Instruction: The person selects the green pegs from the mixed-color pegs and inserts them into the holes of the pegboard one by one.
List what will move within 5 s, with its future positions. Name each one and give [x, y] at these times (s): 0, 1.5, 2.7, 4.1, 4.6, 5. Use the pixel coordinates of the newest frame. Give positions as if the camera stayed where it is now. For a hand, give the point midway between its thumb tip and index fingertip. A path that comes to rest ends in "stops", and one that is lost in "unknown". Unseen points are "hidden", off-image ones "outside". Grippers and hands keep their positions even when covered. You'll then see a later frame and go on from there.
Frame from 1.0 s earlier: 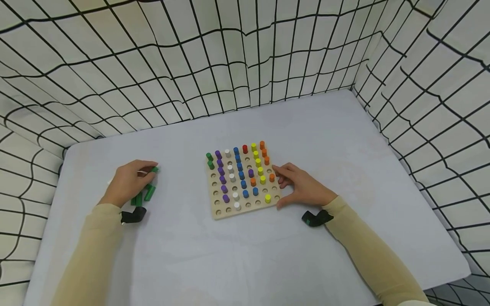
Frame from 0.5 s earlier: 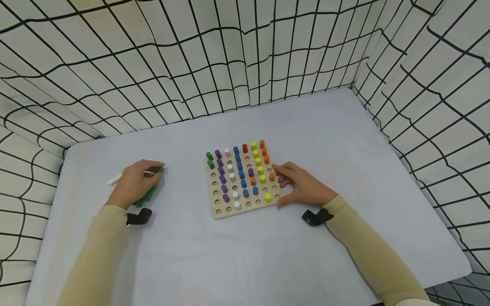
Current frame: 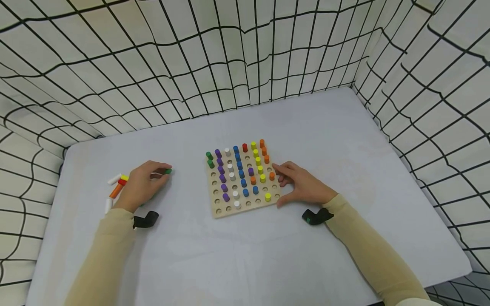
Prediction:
green peg: [168, 172] [189, 178] [208, 170] stops
left hand: [161, 173] [183, 178] [201, 170] [203, 171] [194, 172] [172, 176]

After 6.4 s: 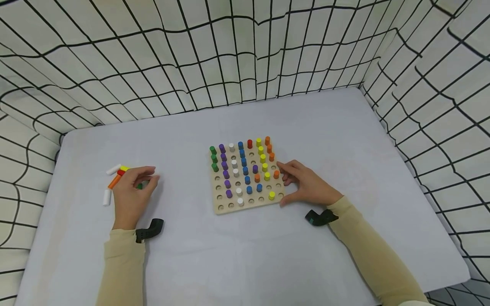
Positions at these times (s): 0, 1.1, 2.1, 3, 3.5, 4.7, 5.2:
green peg: [150, 184] [150, 184] [149, 182] [155, 184] [159, 186] [170, 185] [180, 181]
left hand: [149, 173] [149, 176] [149, 178] [151, 183] [154, 185] [166, 184] [175, 182]

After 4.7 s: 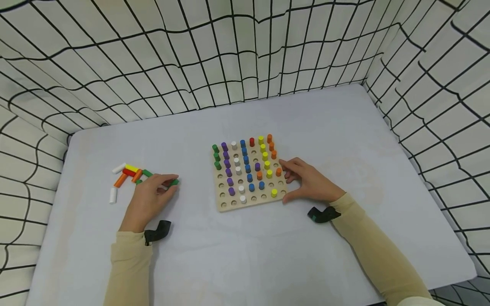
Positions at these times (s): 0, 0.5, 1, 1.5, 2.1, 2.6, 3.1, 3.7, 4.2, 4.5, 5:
green peg: [174, 183] [184, 179] [192, 181] [199, 180] [206, 177] [212, 174] [215, 172] [218, 172] stops
left hand: [169, 183] [178, 180] [186, 183] [193, 181] [201, 178] [206, 176] [210, 173] [212, 173] [211, 173] [202, 174] [175, 172]

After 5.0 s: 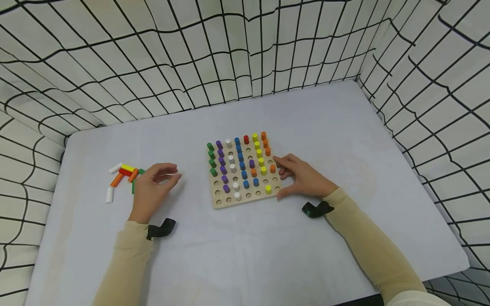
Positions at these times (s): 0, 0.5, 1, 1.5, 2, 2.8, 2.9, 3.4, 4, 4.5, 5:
green peg: [142, 172] [142, 172] [142, 172] [144, 171] [151, 169] [157, 169] [158, 169] [165, 170] [180, 167] [195, 168] [200, 169]
left hand: [170, 171] [148, 172] [143, 171] [143, 170] [148, 170] [151, 169] [152, 169] [159, 169] [175, 166] [189, 169] [193, 170]

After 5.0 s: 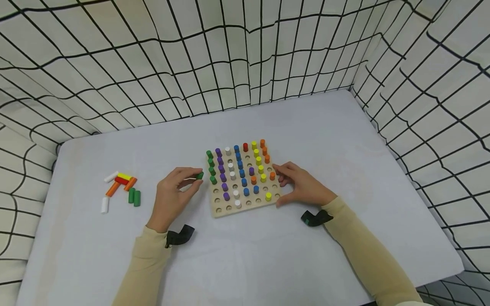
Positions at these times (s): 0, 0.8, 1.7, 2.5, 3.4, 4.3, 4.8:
green peg: [200, 176] [210, 186] [214, 189] stops
left hand: [193, 178] [203, 188] [205, 192] [196, 191] [140, 195] [125, 199] [126, 202]

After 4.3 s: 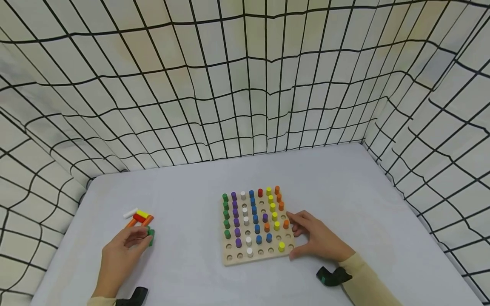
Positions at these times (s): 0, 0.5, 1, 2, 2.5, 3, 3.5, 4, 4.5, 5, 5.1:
green peg: [151, 237] [151, 237] [152, 231] [161, 236] [161, 237] [164, 235] [175, 232] [189, 233] [203, 234] [208, 236] [208, 237]
left hand: [143, 232] [144, 235] [144, 233] [157, 235] [157, 237] [161, 233] [170, 232] [183, 232] [197, 234] [202, 237] [202, 238]

